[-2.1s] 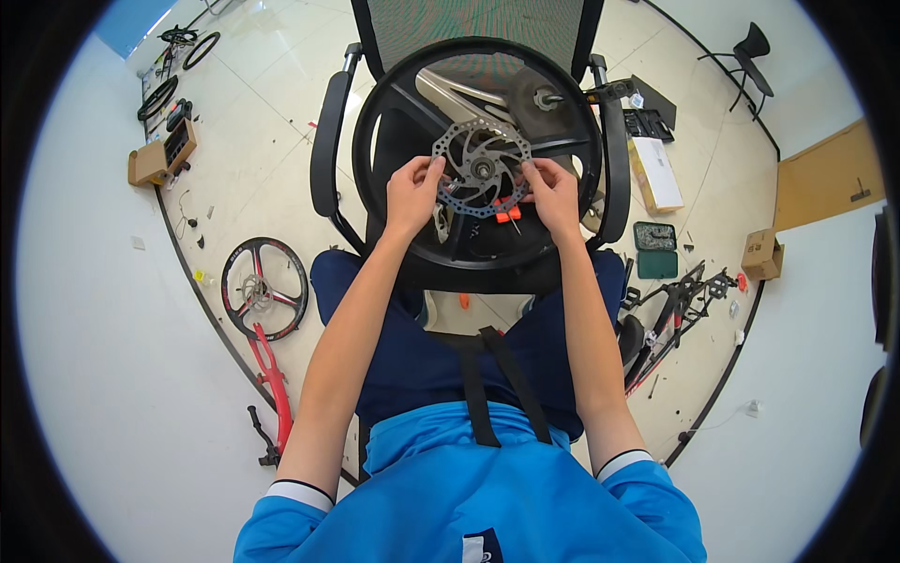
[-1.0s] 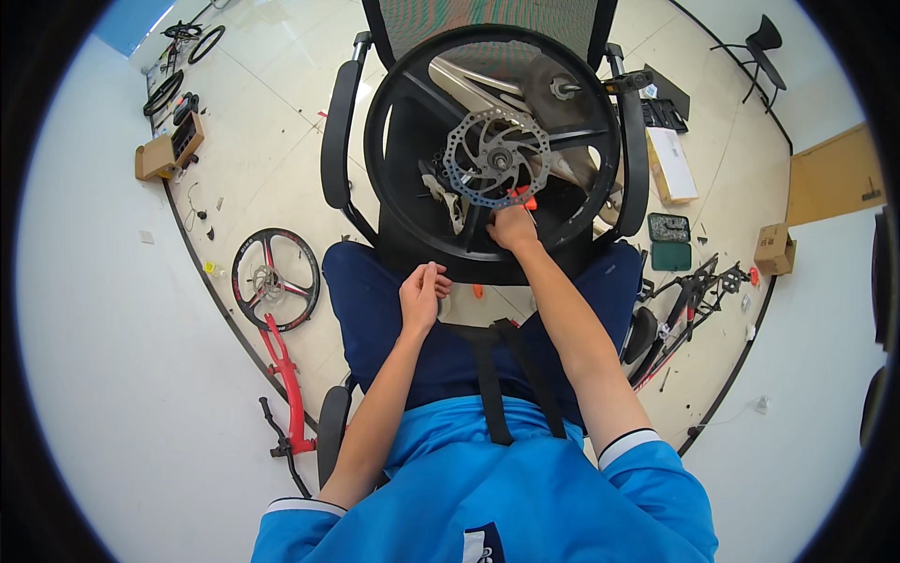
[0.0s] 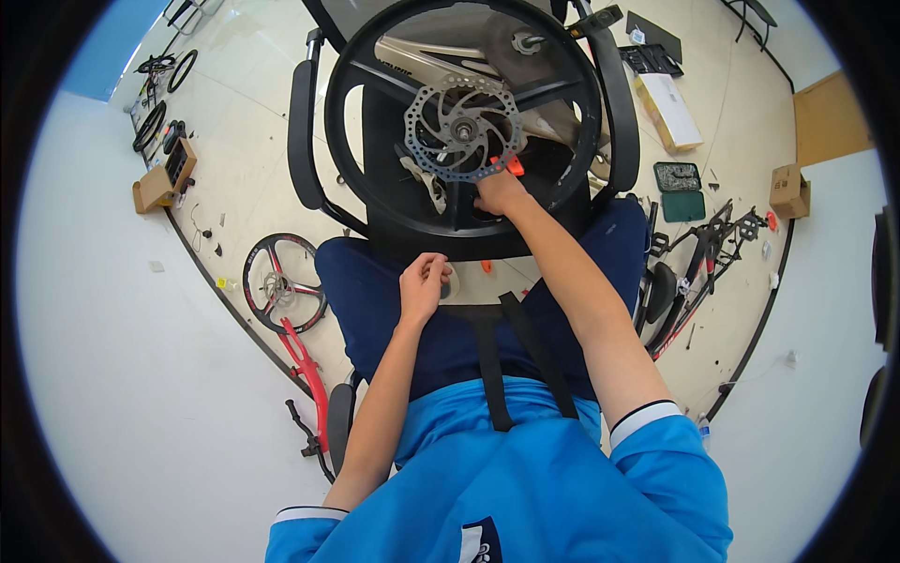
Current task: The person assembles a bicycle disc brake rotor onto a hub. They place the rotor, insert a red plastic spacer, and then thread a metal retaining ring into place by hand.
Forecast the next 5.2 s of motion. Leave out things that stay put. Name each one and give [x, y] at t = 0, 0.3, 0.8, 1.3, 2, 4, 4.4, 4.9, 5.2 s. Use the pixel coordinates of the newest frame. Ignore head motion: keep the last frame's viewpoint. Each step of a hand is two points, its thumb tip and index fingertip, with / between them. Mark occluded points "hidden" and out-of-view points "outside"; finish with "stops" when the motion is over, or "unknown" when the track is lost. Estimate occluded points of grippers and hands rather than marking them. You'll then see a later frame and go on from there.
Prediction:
black L-shaped hex key: hidden hidden hidden hidden hidden [565, 203] [527, 163] hidden hidden
small dark rotor bolt: hidden hidden hidden hidden hidden [450, 141] [456, 116] stops
left hand: [440, 256]/[447, 259] [446, 260]/[450, 264] [448, 267]/[448, 269] [468, 252]/[467, 251] [496, 203]/[485, 187] [452, 146]/[443, 141] [456, 119]/[450, 112] stops
right hand: [478, 205]/[476, 185] [483, 207]/[477, 181] [477, 197]/[471, 187] [506, 173]/[506, 168] [500, 177]/[508, 175] [557, 202]/[557, 198] [517, 153]/[513, 159] [514, 145]/[514, 159] [514, 145]/[513, 160]

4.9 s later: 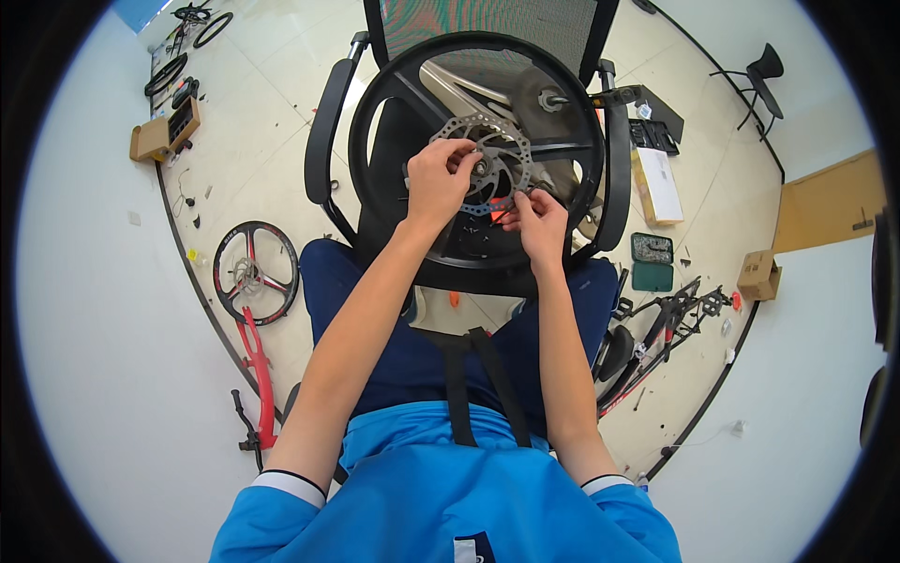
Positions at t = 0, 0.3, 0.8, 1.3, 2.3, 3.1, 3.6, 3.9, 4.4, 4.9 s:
black L-shaped hex key: hidden hidden hidden hidden hidden [526, 212] [534, 248] [535, 246] [540, 245] [548, 245]
small dark rotor bolt: [478, 151] [478, 152] [481, 152] [482, 150] [483, 151] [466, 140] [496, 256] [497, 256] [499, 253] [509, 232]
left hand: [478, 154]/[473, 146] [477, 156]/[475, 148] [480, 157]/[477, 147] [479, 156]/[480, 146] [476, 157]/[483, 149] [461, 153]/[461, 144] [487, 258]/[491, 246] [488, 264]/[490, 253] [489, 258]/[492, 247] [497, 239]/[500, 226]
right hand: [518, 191]/[513, 204] [517, 191]/[513, 205] [517, 192]/[513, 203] [518, 191]/[515, 203] [519, 191]/[513, 201] [539, 198]/[532, 201] [542, 238]/[534, 236] [540, 240]/[533, 238] [539, 240]/[534, 236] [519, 239]/[520, 229]

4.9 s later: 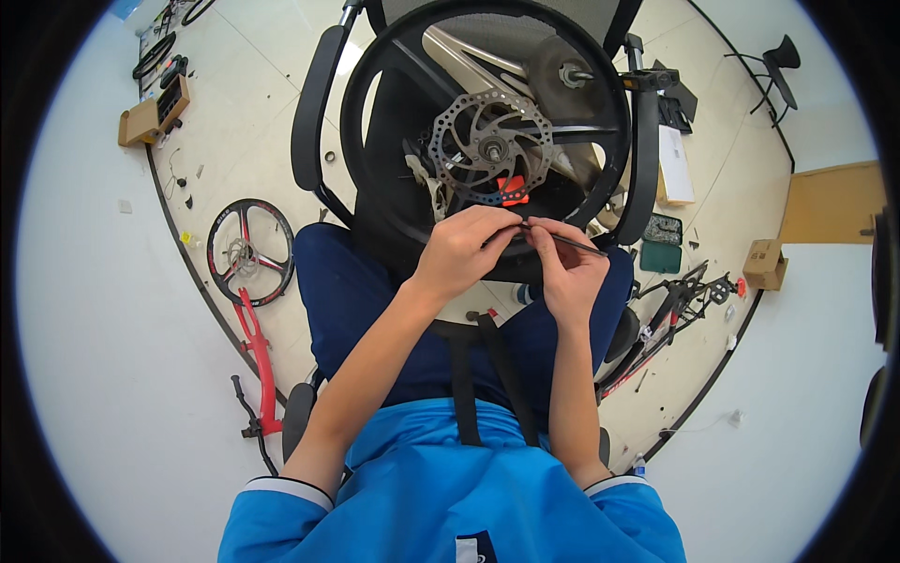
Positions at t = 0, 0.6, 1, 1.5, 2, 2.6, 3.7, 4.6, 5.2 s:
silver disc brake rotor: [492, 148] [492, 148] [492, 148] [492, 148] [497, 147] [501, 143] [503, 138] stops
black L-shaped hex key: [567, 241] [554, 246] [549, 251] [589, 212] [583, 181] [586, 179] [574, 160] [570, 164] [545, 176]
small dark rotor bolt: [525, 224] [516, 240] [519, 246] [553, 196] [534, 159] [535, 158] [523, 136] [525, 133] [514, 137]
left hand: [511, 231]/[515, 217] [502, 242]/[508, 231] [507, 250]/[509, 236] [479, 156]/[423, 136] [493, 117]/[456, 105] [493, 113]/[461, 99] [498, 108]/[464, 97] [506, 106]/[471, 92] [507, 106]/[471, 93]
right hand: [536, 232]/[537, 220] [522, 240]/[521, 235] [528, 245]/[523, 242] [558, 200]/[555, 195] [545, 165]/[544, 160] [544, 161]/[544, 155] [529, 144]/[531, 136] [531, 139]/[532, 127] [525, 144]/[523, 133]

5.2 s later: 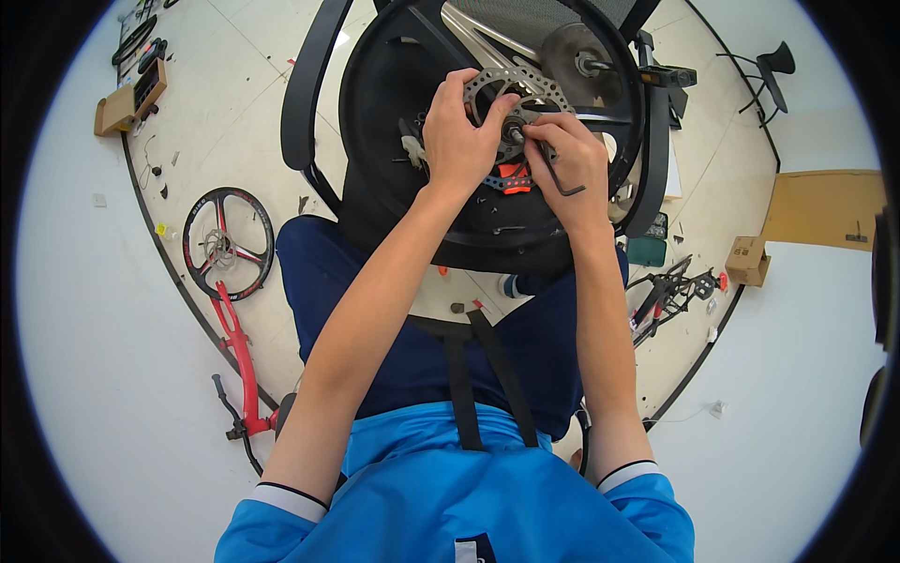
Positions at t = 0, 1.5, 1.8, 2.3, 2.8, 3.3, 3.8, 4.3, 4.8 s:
black L-shaped hex key: [554, 173] [551, 147] [538, 142] [552, 140] [540, 138] [533, 119] [550, 100] [573, 110] hidden
left hand: [518, 97]/[478, 80] [549, 146]/[564, 132] [542, 143]/[554, 133] [537, 140]/[546, 128] [536, 141]/[545, 128] [527, 126]/[529, 115] stops
right hand: [534, 138]/[533, 126] [534, 136]/[536, 125] [531, 133]/[533, 122] [518, 115]/[538, 134] [531, 139]/[530, 123] [523, 123]/[535, 132] [546, 106]/[562, 93] [549, 117]/[571, 95] [604, 138]/[612, 156]

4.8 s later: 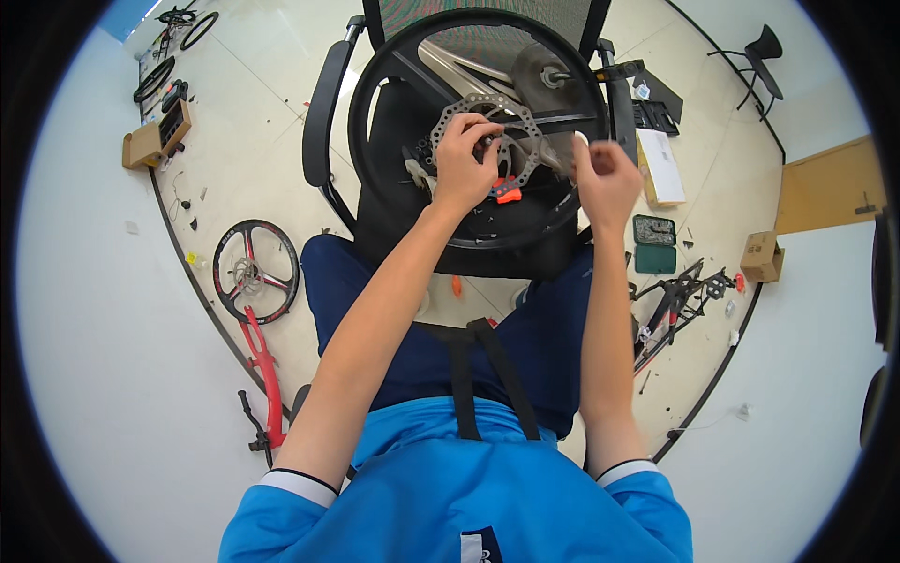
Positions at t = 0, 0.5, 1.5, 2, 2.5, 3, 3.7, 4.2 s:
left hand: [498, 142]/[501, 129] [502, 143]/[503, 130] [518, 166]/[521, 145] unknown
right hand: [571, 143]/[583, 159] [477, 240]/[488, 236] [489, 238]/[494, 237] [487, 240]/[490, 240] [479, 245]/[484, 244] [530, 183]/[529, 178] [524, 180]/[520, 177] [519, 187]/[515, 188]

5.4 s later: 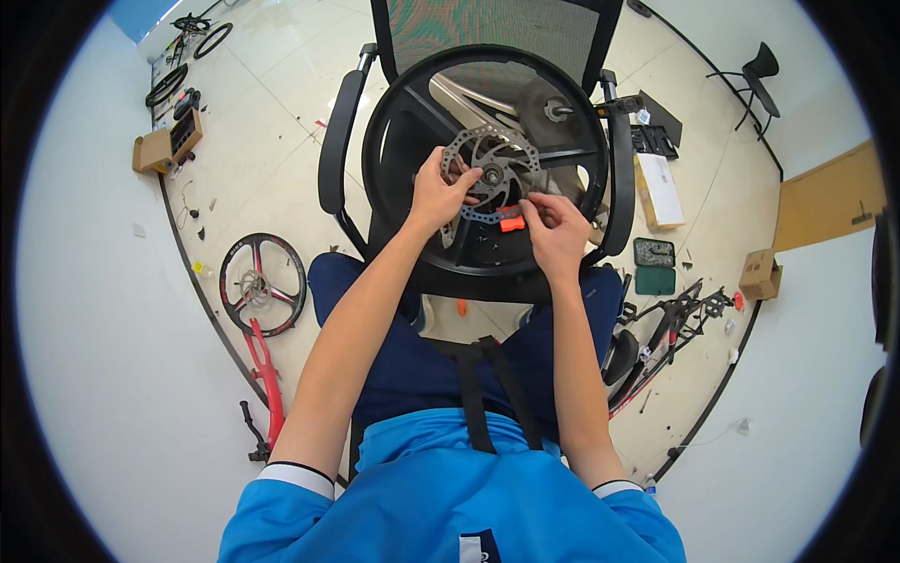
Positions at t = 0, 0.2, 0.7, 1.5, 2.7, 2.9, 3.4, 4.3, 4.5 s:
right hand: [528, 203]/[531, 201] [511, 191]/[517, 187] [504, 187]/[506, 182] [506, 190]/[511, 181] [504, 186]/[515, 185] [503, 187]/[514, 187] [506, 186]/[512, 179] stops

